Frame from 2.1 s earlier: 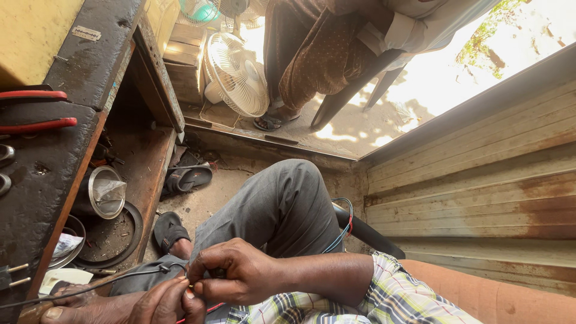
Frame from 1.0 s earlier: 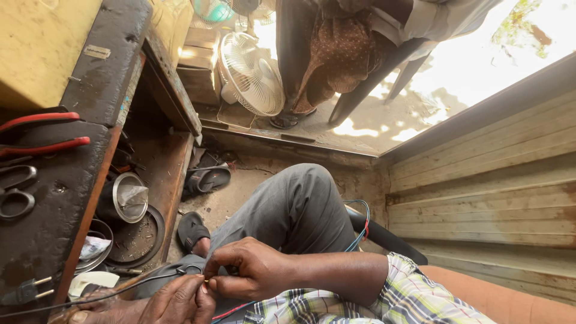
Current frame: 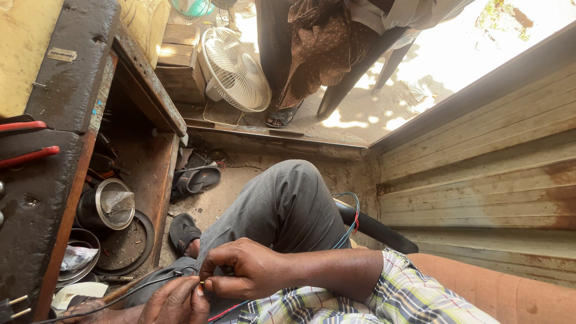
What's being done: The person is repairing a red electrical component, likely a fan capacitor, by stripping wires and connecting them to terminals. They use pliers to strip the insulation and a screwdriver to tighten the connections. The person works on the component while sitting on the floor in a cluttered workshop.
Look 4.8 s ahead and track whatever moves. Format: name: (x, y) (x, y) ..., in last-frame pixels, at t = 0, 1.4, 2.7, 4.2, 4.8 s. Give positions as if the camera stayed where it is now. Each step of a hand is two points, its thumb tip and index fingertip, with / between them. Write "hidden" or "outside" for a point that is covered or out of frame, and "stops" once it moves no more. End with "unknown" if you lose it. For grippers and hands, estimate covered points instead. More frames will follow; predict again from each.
black power cord with stripped end: (126, 293) (116, 300) (114, 274) (114, 312) outside
left hand: (199, 290)/(204, 288) (206, 278)/(201, 267) (208, 278)/(202, 265) (225, 271)/(214, 261) (149, 303)/(144, 290)
right hand: (209, 289)/(206, 282) (216, 280)/(213, 274) (222, 282)/(219, 272) (235, 271)/(240, 267) (242, 205)/(230, 188)

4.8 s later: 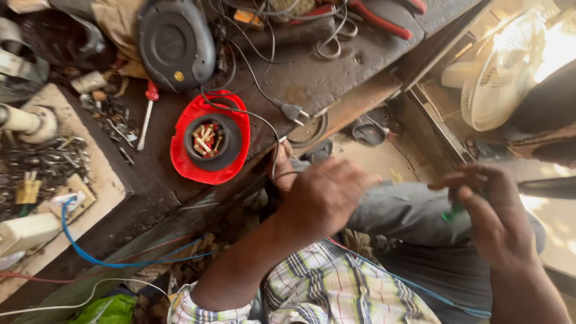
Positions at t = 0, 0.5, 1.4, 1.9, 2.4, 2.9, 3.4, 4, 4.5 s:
black power cord with stripped end: (272, 129) (262, 139) (256, 129) (239, 120) (284, 153) (320, 179) (350, 201) (373, 203) (385, 213)
green-handled screwdriver: (450, 214) (427, 199) (319, 89) (259, 28) stops
razor blade: outside outside outside outside hidden hidden hidden (416, 197) (434, 208)
left hand: (363, 188)/(377, 177) (340, 174)/(347, 159) (302, 165)/(314, 141) (300, 137)/(307, 119) (298, 129)/(313, 112) (274, 137)/(291, 124) (333, 208)/(352, 190) (352, 206)/(355, 190) (343, 215)/(358, 200)
right hand: (464, 189)/(466, 168) (458, 173)/(452, 161) (271, 24)/(253, 3) (400, 24)/outside (480, 32)/(485, 1) (504, 19)/(512, 2) (407, 232)/(398, 202) (408, 213)/(404, 215) (448, 242)/(414, 224)

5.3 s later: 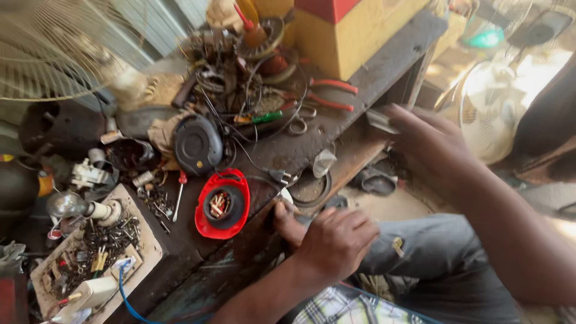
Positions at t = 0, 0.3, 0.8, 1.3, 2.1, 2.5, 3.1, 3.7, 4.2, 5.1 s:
black power cord with stripped end: (268, 183) (271, 192) (274, 206) (354, 246) (270, 214) (277, 206) (289, 190) (293, 187) (297, 185) (293, 193)
razor blade: (380, 121) hidden hidden hidden hidden hidden hidden hidden hidden (432, 221)
left hand: (374, 238)/(370, 234) (354, 252)/(351, 247) (330, 246)/(330, 237) (336, 253)/(339, 242) (341, 277)/(342, 272) (349, 251)/(351, 244) (353, 255)/(357, 245) (336, 250)/(337, 241) (358, 237)/(360, 229) (363, 249)/(363, 240)
right hand: (385, 145)/(380, 118) (236, 126)/(239, 106) (352, 213)/(353, 197) (377, 252)/(366, 251) (380, 275)/(368, 263) (466, 194)/(460, 201) (409, 249)/(402, 234) (411, 217)/(401, 208) outside/(559, 207) (393, 255)/(390, 246)

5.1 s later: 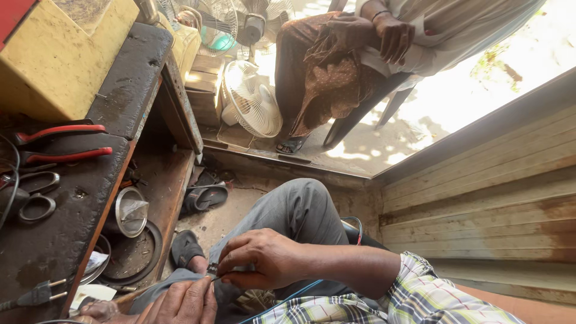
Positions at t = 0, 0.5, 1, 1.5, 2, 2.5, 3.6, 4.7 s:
black power cord with stripped end: (59, 321) (79, 316) (65, 317) outside outside (112, 319) (139, 301) (136, 292)
razor blade: (213, 268) (219, 264) (206, 278) (187, 275) (130, 274) (62, 272) (82, 261) hidden
left hand: (209, 286)/(204, 278) (210, 295)/(206, 280) (207, 299)/(202, 282) (172, 309)/(169, 303) (65, 253)/(59, 259) (62, 255)/(62, 254) (63, 251)/(58, 242) (69, 250)/(62, 241)
right hand: (229, 284)/(222, 276) (233, 276)/(224, 273) (223, 289)/(212, 284) (202, 279)/(196, 278) (148, 233)/(147, 225) (72, 265)/(66, 260) (86, 256)/(72, 255) (79, 252)/(69, 251)

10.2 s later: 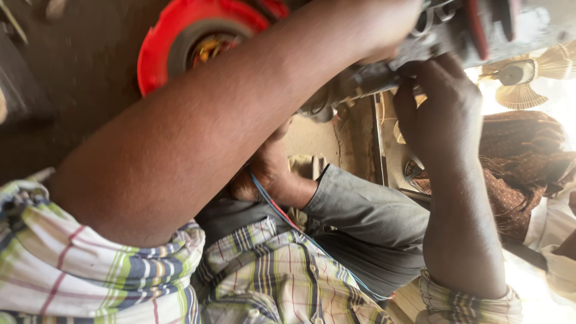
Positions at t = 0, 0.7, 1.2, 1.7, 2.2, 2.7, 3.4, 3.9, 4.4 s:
black power cord with stripped end: (317, 110) (358, 77) (520, 113) (513, 135) (555, 143) (523, 125) (471, 115) (448, 111) (445, 117)
razor blade: hidden (475, 55) (566, 80) stops
left hand: (389, 49)/(388, 30) (566, 20)/outside (529, 236)/(552, 239) (501, 255)/(512, 257) (478, 289)/(518, 290) (424, 260)/(443, 253) (404, 206)/(404, 208) (388, 197)/(392, 195) (411, 212)/(418, 207)
right hand: (410, 80)/(409, 75) (483, 64)/(508, 44) (480, 219)/(518, 213) (473, 232)/(494, 228) (455, 254)/(478, 254) (402, 245)/(420, 239) (393, 220)/(402, 215) (391, 208)/(389, 192) (379, 200)/(363, 198)

